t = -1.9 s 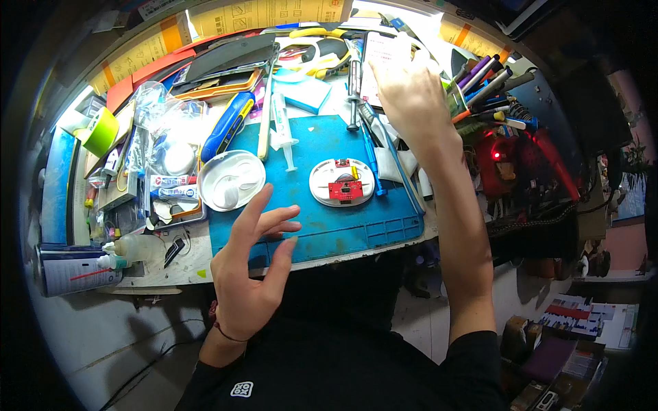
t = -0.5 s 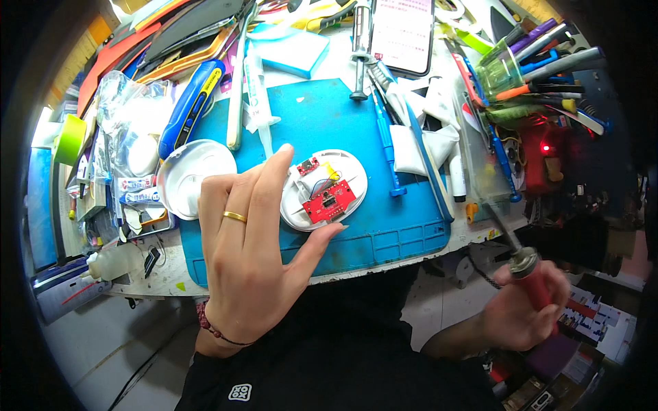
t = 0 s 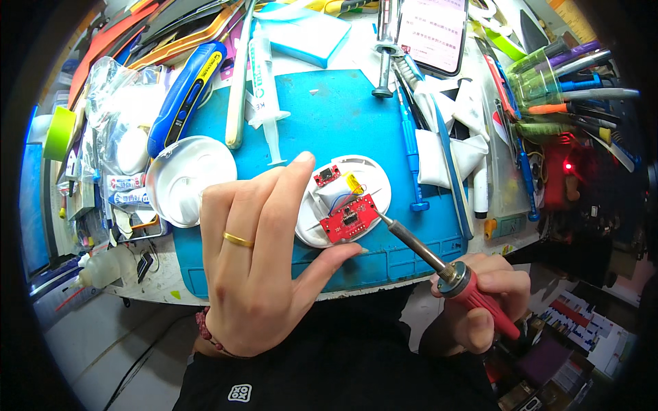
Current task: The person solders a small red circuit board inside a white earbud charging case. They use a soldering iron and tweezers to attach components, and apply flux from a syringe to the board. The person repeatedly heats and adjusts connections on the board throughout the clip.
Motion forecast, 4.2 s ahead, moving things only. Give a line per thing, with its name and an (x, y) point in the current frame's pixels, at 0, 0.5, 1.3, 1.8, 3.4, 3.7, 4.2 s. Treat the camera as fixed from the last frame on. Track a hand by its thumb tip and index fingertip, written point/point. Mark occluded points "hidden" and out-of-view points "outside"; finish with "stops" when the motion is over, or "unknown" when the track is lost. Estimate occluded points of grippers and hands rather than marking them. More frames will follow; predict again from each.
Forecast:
red-handled soldering iron: (454, 281) (445, 283) (447, 282) (450, 278) (458, 307) (446, 310) (440, 321)
left hand: (343, 247)/(305, 158) (345, 251)/(307, 164) (339, 245)/(310, 157) (317, 261)/(324, 163) (335, 252)/(318, 156) (335, 250)/(315, 154) (335, 251)/(313, 154)
right hand: (476, 322)/(482, 277) (460, 319)/(478, 277) (472, 317)/(476, 276) (477, 314)/(477, 273) (456, 334)/(477, 307) (435, 342)/(458, 320) (428, 350)/(445, 337)

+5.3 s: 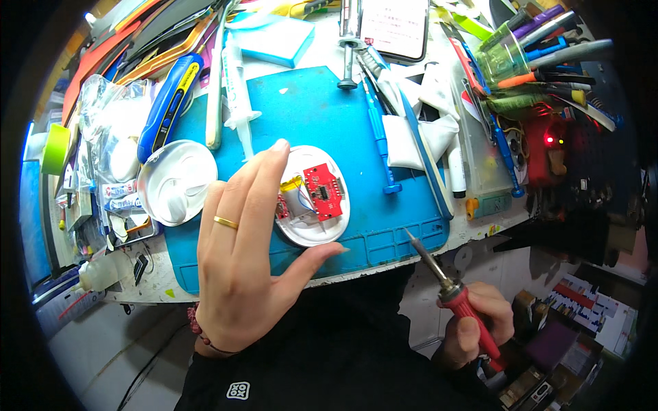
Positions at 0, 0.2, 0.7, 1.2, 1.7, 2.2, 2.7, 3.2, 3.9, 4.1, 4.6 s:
white earbud case half with red circuit board: (311, 196) (315, 197) (309, 199) (310, 199) (303, 200) (298, 207) (298, 239) (284, 216) (286, 223) (287, 224) (292, 226)
red-handled soldering iron: (451, 294) (457, 286) (419, 271) (421, 278) (423, 278) (419, 272) (424, 268) (423, 268) (399, 294) (403, 289) (394, 289)
left hand: (325, 246)/(281, 146) (335, 252)/(281, 149) (338, 261)/(272, 160) (336, 263)/(281, 159) (326, 258)/(281, 157) (326, 268)/(279, 158) (282, 287)/(279, 188) (304, 266)/(246, 178) (309, 258)/(246, 180) (309, 259)/(254, 182) (309, 255)/(258, 189)
right hand: (461, 327)/(474, 293) (444, 339)/(479, 290) (413, 314)/(446, 269) (417, 320)/(445, 275) (430, 322)/(451, 272) (426, 310)/(449, 270) (445, 310)/(451, 262) (435, 313)/(452, 266) (403, 332)/(429, 292) (406, 330)/(429, 286) (401, 330)/(423, 284)

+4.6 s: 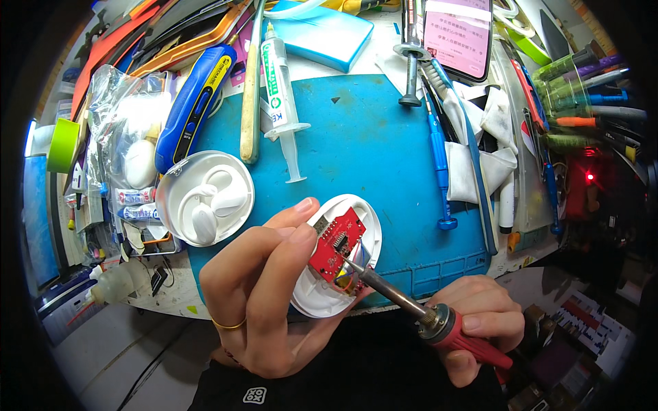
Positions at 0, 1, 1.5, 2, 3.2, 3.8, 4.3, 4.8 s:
red-handled soldering iron: (436, 323) (438, 323) (436, 321) (435, 322) (435, 321) (492, 312) (645, 252) (640, 187)
left hand: (348, 279)/(309, 220) (346, 273)/(312, 225) (349, 269)/(312, 223) (353, 271)/(314, 223) (354, 269)/(314, 220) (351, 278)/(308, 223) (355, 279)/(316, 221) (362, 283)/(336, 225)
right hand: (437, 362)/(465, 321) (438, 362)/(465, 322) (438, 360)/(465, 319) (438, 361)/(465, 320) (437, 362)/(465, 319) (495, 361)/(524, 314) unknown

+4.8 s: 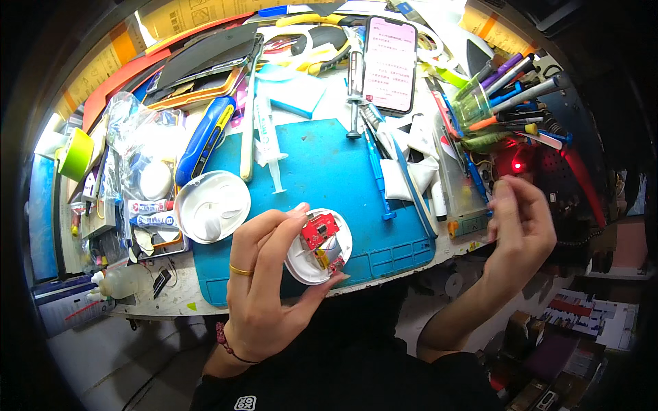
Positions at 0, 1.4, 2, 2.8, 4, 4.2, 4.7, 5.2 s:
white flux syringe with green lettering: (268, 142) (452, 215) (424, 276) (380, 251) (392, 264) (388, 261) (384, 258) (435, 235)
left hand: (333, 274)/(308, 215) (332, 274)/(302, 218) (350, 281)/(303, 222) (348, 272)/(303, 224) (350, 269)/(303, 224) (349, 269)/(304, 224) (352, 270)/(304, 224) (333, 297)/(284, 223)
right hand: (505, 179)/(503, 175) (506, 224)/(562, 148) (478, 334)/(542, 243) (391, 299)/(379, 253) (427, 335)/(407, 261) (414, 357)/(383, 252) (410, 346)/(383, 250) (503, 289)/(470, 228)

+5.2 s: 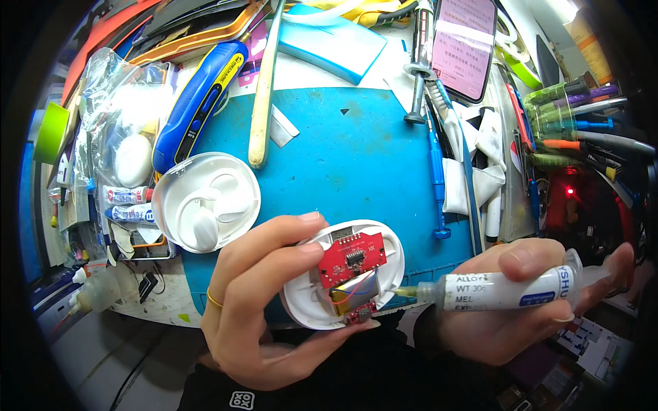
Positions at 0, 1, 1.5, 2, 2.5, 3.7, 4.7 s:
white earbud case half with red circuit board: (343, 274) (348, 281) (349, 283) (351, 284) (350, 282) (341, 277) (313, 253)
red-handled soldering iron: (620, 200) (620, 200) (620, 200) (620, 200) (620, 200) (620, 200) (451, 273)
white flux syringe with green lettering: (509, 289) (487, 307) (484, 309) (486, 311) (515, 295) (383, 163) (383, 163)
left hand: (357, 319)/(312, 242) (355, 330)/(313, 249) (358, 329)/(315, 249) (357, 332)/(316, 251) (354, 327)/(313, 249) (352, 306)/(322, 245) (346, 283)/(285, 211)
right hand: (553, 359)/(535, 276) (538, 361)/(538, 274) (533, 353)/(548, 274) (515, 318)/(538, 267) (537, 292)/(570, 265) (615, 234)/(614, 214) (425, 352)/(482, 302)

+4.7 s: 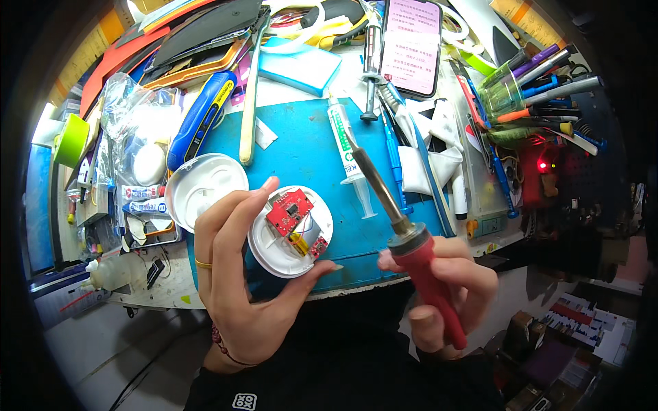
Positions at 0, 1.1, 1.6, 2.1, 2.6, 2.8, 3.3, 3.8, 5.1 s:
red-handled soldering iron: (409, 239) (367, 218) (395, 279) (384, 297) (385, 296) (381, 296) stops
left hand: (325, 263)/(265, 192) (310, 276)/(275, 198) (300, 276)/(251, 195) (295, 278)/(255, 201) (285, 276)/(256, 203) stops
right hand: (401, 323)/(443, 264) (346, 297)/(387, 233) (399, 325)/(424, 282) (392, 339)/(413, 294) (393, 341)/(415, 294) (391, 338)/(412, 293) (389, 337)/(410, 294) stops

